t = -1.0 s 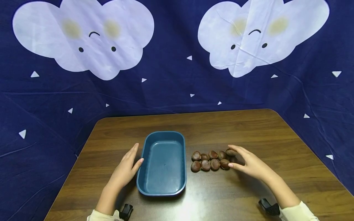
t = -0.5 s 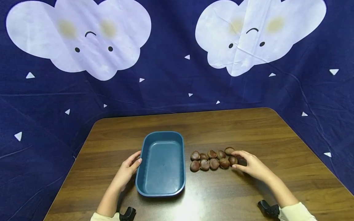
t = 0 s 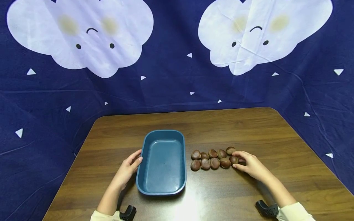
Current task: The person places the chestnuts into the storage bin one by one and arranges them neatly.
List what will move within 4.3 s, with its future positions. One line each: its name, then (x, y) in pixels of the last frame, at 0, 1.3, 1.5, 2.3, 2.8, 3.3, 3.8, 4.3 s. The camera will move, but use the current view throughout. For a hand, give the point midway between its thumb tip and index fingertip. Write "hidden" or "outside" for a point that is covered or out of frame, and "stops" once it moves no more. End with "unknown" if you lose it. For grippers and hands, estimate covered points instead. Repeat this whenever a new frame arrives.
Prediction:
brown chestnut: (234, 160) (205, 146) (193, 147) (159, 170) (153, 178) (153, 181) stops
right hand: (233, 161) (205, 147) (193, 148) (157, 172) (153, 180) (153, 182) (149, 175) (150, 164)

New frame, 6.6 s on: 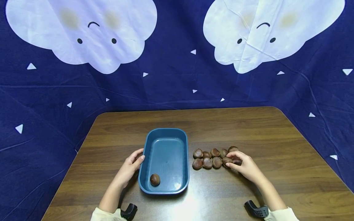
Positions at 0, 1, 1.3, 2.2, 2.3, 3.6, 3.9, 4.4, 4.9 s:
brown chestnut: (227, 162) (225, 155) (217, 152) (168, 159) (165, 160) (156, 167) stops
right hand: (228, 161) (225, 156) (217, 152) (167, 159) (164, 160) (154, 169) (153, 164) (157, 156) (179, 151)

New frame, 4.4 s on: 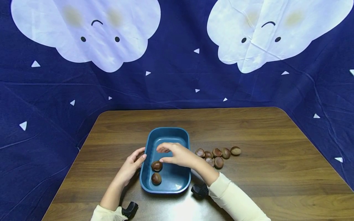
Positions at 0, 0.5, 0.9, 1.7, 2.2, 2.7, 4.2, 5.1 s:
brown chestnut: (219, 163) hidden hidden (218, 163) (219, 163) (218, 161) (165, 149) (159, 159)
right hand: (159, 156) (181, 150) (199, 150) (217, 160) (218, 162) (218, 158) (164, 147) (157, 157)

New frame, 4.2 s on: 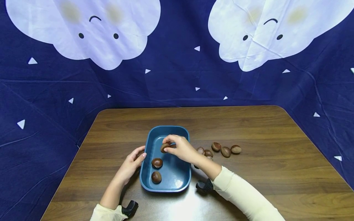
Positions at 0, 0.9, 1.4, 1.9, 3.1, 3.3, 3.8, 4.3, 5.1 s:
brown chestnut: (165, 148) (159, 158) stops
brown chestnut: (209, 162) (209, 162) (209, 162) (209, 162) (209, 162) (209, 163) (209, 165) (207, 159) (183, 141)
right hand: (164, 146) (158, 156) (158, 152) (165, 147) (206, 156) (207, 159) (207, 163) (206, 156) (183, 139)

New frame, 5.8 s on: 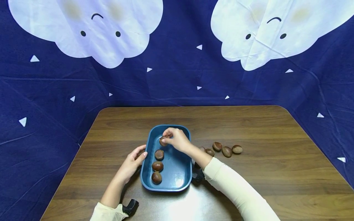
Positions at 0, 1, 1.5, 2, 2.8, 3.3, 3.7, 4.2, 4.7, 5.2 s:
brown chestnut: (200, 162) (200, 162) (200, 162) (200, 162) (200, 162) (199, 163) (200, 162) (196, 147) (177, 135) (167, 133)
right hand: (163, 139) (163, 142) (166, 136) (188, 137) (199, 157) (198, 162) (200, 161) (196, 145) (177, 134) (166, 132)

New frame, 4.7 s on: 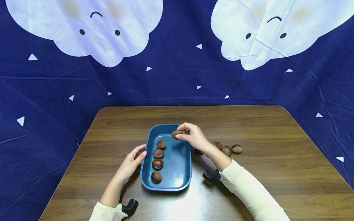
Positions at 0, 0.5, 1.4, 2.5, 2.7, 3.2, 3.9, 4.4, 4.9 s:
brown chestnut: (177, 135) (167, 133) (160, 140) stops
brown chestnut: (237, 149) (237, 149) (237, 149) (237, 149) (237, 149) (237, 148) (236, 148) (237, 148) (226, 142)
right hand: (177, 133) (166, 132) (163, 137) (171, 127) (181, 126) (215, 131) (235, 146) (235, 147) (224, 141)

